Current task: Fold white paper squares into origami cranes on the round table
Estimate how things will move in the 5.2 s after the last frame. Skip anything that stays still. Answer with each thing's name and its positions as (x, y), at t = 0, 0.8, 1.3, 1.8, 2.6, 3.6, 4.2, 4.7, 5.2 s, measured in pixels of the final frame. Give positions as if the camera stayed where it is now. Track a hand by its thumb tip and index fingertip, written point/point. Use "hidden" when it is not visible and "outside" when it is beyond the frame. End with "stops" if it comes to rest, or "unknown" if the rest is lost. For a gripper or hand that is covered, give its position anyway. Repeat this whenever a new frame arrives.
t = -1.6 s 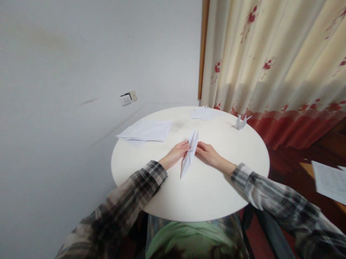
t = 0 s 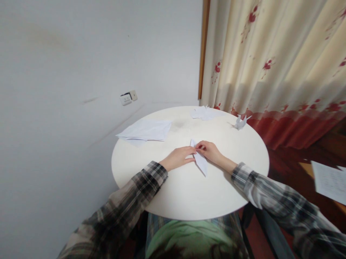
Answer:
white paper origami crane: (198, 158) (194, 148) (194, 145) (193, 143) (191, 144) (192, 144) (192, 143) (195, 145) (194, 146)
left hand: (195, 160)/(199, 156) (191, 152)/(192, 153) (192, 151)/(191, 151) (192, 152)/(192, 150) (192, 151)/(192, 134) (191, 153)/(196, 150) (189, 153)/(197, 146) (193, 150)/(195, 145) (192, 150)/(194, 149)
right hand: (197, 150)/(196, 150) (196, 157)/(194, 152) (195, 150)/(198, 155) (195, 150)/(196, 152) (195, 149)/(190, 139) (195, 149)/(194, 142) (197, 151)/(194, 145) (199, 146)/(195, 146) (197, 150)/(195, 150)

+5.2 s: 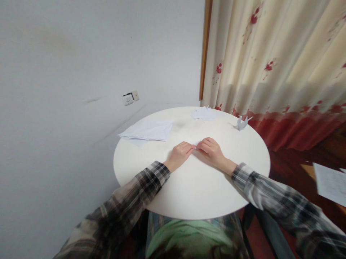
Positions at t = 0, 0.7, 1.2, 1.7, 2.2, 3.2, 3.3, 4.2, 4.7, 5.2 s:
left hand: (194, 150)/(195, 149) (192, 148)/(194, 148) (191, 147)/(192, 146) (191, 147)/(191, 147) (193, 149)/(193, 150) (193, 150)/(192, 150) (193, 150)/(192, 151) (191, 150)/(193, 152) (194, 149)/(194, 142) (194, 147)/(193, 149)
right hand: (198, 150)/(196, 150) (198, 149)/(198, 151) (199, 147)/(197, 148) (199, 148)/(197, 150) (199, 149)/(196, 150) (197, 151)/(194, 150) (198, 152)/(194, 151) (197, 145)/(198, 150) (198, 146)/(203, 149) (196, 148)/(199, 149)

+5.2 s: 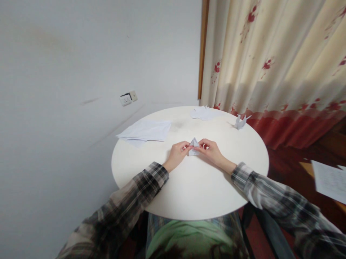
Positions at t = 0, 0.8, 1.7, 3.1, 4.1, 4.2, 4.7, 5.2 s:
left hand: (192, 147)/(192, 149) (187, 141)/(187, 142) (187, 145)/(189, 144) (187, 145)/(190, 144) (189, 143)/(191, 145) (187, 142)/(190, 146) (190, 147)/(191, 147) (188, 146)/(190, 146)
right hand: (195, 148)/(198, 149) (199, 143)/(198, 143) (201, 141)/(199, 143) (197, 145)/(203, 132) (196, 148)/(196, 147) stops

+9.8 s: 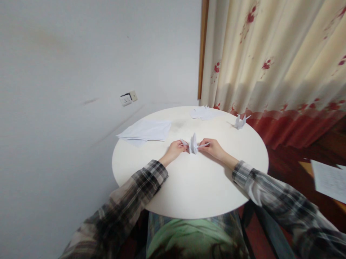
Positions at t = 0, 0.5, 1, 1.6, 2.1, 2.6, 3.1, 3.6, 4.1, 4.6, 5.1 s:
white paper origami crane: (194, 145) (194, 146) (193, 146) (193, 141) (192, 137) (193, 138) (193, 141) (194, 139) stops
left hand: (190, 147)/(188, 146) (189, 148)/(186, 148) (191, 148)/(190, 149) (190, 141)/(190, 142) (189, 141)/(190, 140) (188, 141)/(190, 141) (191, 144)/(189, 142) (189, 140)/(190, 139) (189, 140)/(188, 140) (189, 142)/(188, 140) (191, 139)/(190, 139)
right hand: (198, 148)/(202, 149) (198, 149)/(202, 150) (197, 147)/(198, 148) (199, 141)/(201, 141) (201, 139)/(201, 138) (200, 139)/(200, 139) (197, 143)/(199, 142) (199, 141)/(202, 141) (200, 141)/(203, 142) stops

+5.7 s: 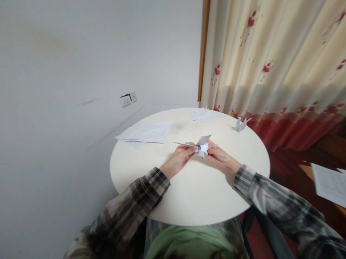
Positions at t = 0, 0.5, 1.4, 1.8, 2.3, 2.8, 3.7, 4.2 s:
white paper origami crane: (202, 147) (200, 143) (194, 145) (194, 148) (194, 149) (192, 147) (196, 147) (198, 149)
left hand: (196, 149)/(195, 151) (196, 145)/(196, 144) (192, 146)/(192, 147) (183, 144)/(188, 140) (189, 145)/(191, 142) (186, 140)/(186, 137) (190, 144)/(192, 142) (193, 148)/(197, 145)
right hand: (204, 151)/(207, 150) (204, 144)/(207, 144) (201, 145)/(201, 144) (205, 141)/(204, 139) (204, 141)/(204, 139) (210, 137)/(208, 137) (204, 142)/(202, 139) (197, 150)/(196, 147)

